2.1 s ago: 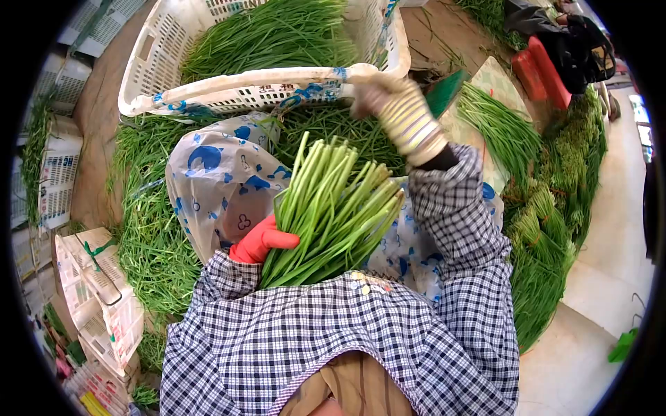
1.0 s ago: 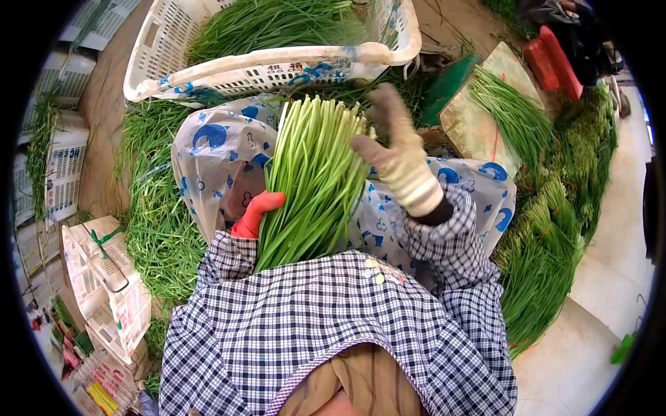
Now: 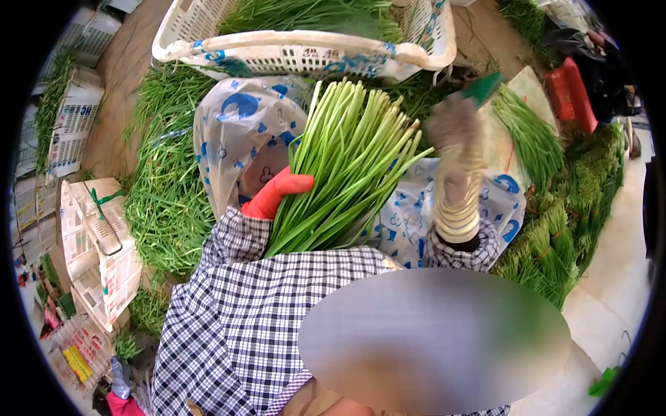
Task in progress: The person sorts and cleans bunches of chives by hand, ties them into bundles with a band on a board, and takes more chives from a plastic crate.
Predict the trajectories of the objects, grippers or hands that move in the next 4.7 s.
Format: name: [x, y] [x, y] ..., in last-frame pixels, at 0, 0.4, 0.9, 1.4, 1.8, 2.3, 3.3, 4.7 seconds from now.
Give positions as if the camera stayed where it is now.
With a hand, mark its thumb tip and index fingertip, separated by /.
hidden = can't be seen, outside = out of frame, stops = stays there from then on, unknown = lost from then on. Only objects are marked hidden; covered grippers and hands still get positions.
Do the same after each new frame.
bunch of green chives: [338, 172] [370, 199] [606, 119] [605, 54] hidden [361, 67] [346, 67] [378, 48]
left hand: [309, 181]/[333, 156] [353, 226]/[380, 200] [313, 158]/[329, 122] unknown
right hand: [421, 179]/[446, 102] [426, 167]/[379, 91] unknown

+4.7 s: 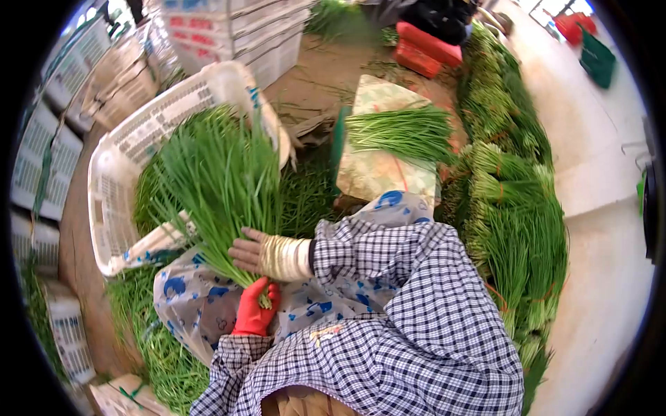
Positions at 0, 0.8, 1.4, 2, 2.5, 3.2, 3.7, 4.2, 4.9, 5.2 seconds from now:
bunch of green chives: [224, 192] [420, 25] [423, 117] [424, 121] [432, 129] [423, 135] [421, 131] stops
left hand: [259, 282]/[265, 274] [400, 43]/[403, 35] [357, 133]/[374, 105] [378, 148]/[374, 103] [373, 155]/[382, 117] [376, 151]/[377, 111] [378, 145]/[376, 111] stops
right hand: [262, 271]/[235, 260] [441, 154]/[481, 111] [393, 144]/[397, 109] [391, 153]/[389, 117] [391, 142]/[389, 115] [431, 166]/[433, 160] [428, 164]/[430, 156] [434, 165]/[438, 156] [424, 153]/[427, 144] [414, 179]/[412, 174]

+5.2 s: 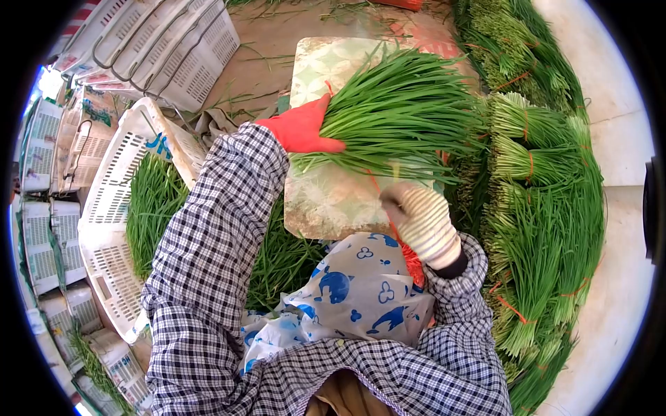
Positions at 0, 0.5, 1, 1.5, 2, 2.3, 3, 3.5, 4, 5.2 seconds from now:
bunch of green chives: [395, 110] [396, 110] [396, 109] [400, 106] [390, 103] [378, 115] [390, 107] [371, 115] [366, 145] [366, 145]
right hand: [392, 200]/[388, 193] [319, 298]/[295, 286] [336, 195]/[340, 182] [357, 166]/[339, 115] [361, 153]/[343, 95] [385, 155]/[389, 119] [382, 168]/[391, 154] [348, 84]/[356, 81] [356, 71]/[360, 48] [187, 273]/[174, 264]

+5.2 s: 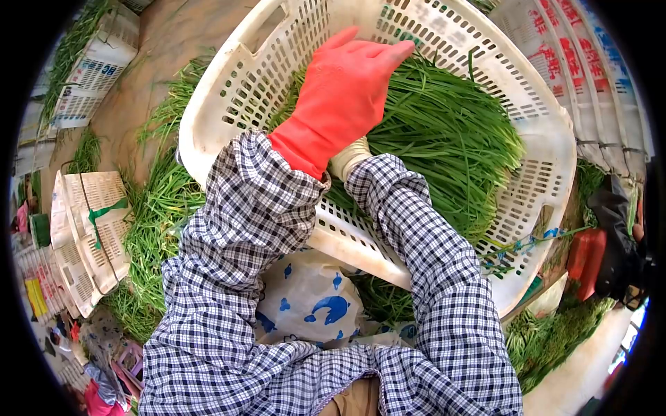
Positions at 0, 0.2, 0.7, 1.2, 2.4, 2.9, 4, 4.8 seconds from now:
bunch of green chives: hidden hidden [322, 115] [360, 105] outside [394, 353] [395, 392] [355, 372]
left hand: [380, 68]/[412, 44] [370, 56]/[397, 29] [317, 14]/outside [391, 94]/[363, 53] unknown
right hand: [326, 151]/[327, 121] [338, 148]/[333, 120] [353, 137]/[349, 97] [361, 131]/[384, 90] unknown

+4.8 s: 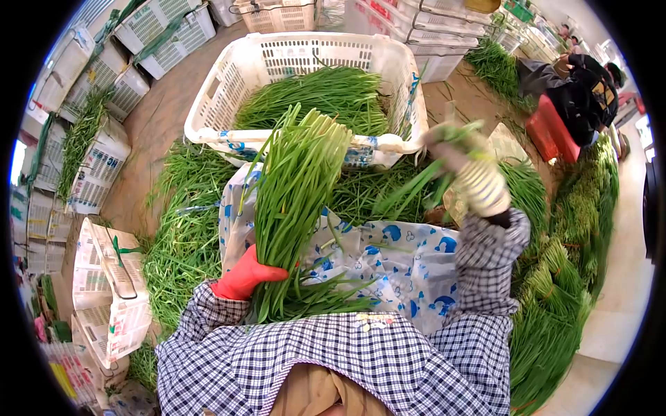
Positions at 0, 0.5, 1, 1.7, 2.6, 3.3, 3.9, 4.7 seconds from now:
bunch of green chives: [293, 208] [299, 207] [293, 204] [277, 225] [296, 210] [291, 204] stops
left hand: [287, 278]/[297, 249] [293, 274]/[292, 234] [250, 251]/[252, 201] [245, 241]/[255, 203] [251, 240]/[245, 206] [249, 241]/[237, 209] [251, 239]/[235, 208] [254, 238]/[236, 207]
right hand: [433, 147]/[424, 135] [437, 124]/[433, 122] [369, 173]/[371, 153] [323, 207]/[319, 192] [322, 230]/[315, 227] [378, 191]/[378, 177] [431, 192]/[422, 186] [329, 207]/[342, 194]

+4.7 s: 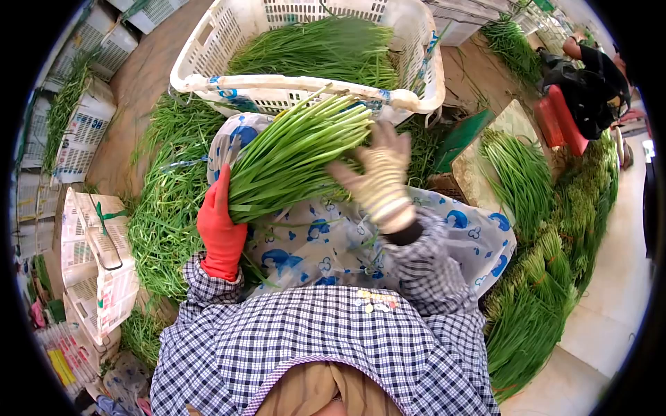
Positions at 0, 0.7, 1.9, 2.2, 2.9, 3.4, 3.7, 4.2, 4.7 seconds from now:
bunch of green chives: [291, 161] [294, 162] [289, 163] [286, 174] [293, 185] [295, 192] [298, 194] [300, 197] [305, 205]
left hand: [245, 199]/[224, 164] [242, 200]/[223, 164] [241, 203]/[228, 168] [238, 208]/[230, 175] [235, 215]/[245, 185] [245, 217]/[249, 188] [239, 216]/[248, 190] [240, 218]/[249, 194] [244, 213]/[244, 186]
right hand: [335, 166]/[349, 152] [379, 166]/[385, 151] [332, 141]/[346, 117] [319, 155]/[326, 118] [332, 157]/[343, 142] [321, 174]/[322, 156] [421, 132]/[426, 129] [376, 138]/[383, 137] [351, 150]/[338, 151]

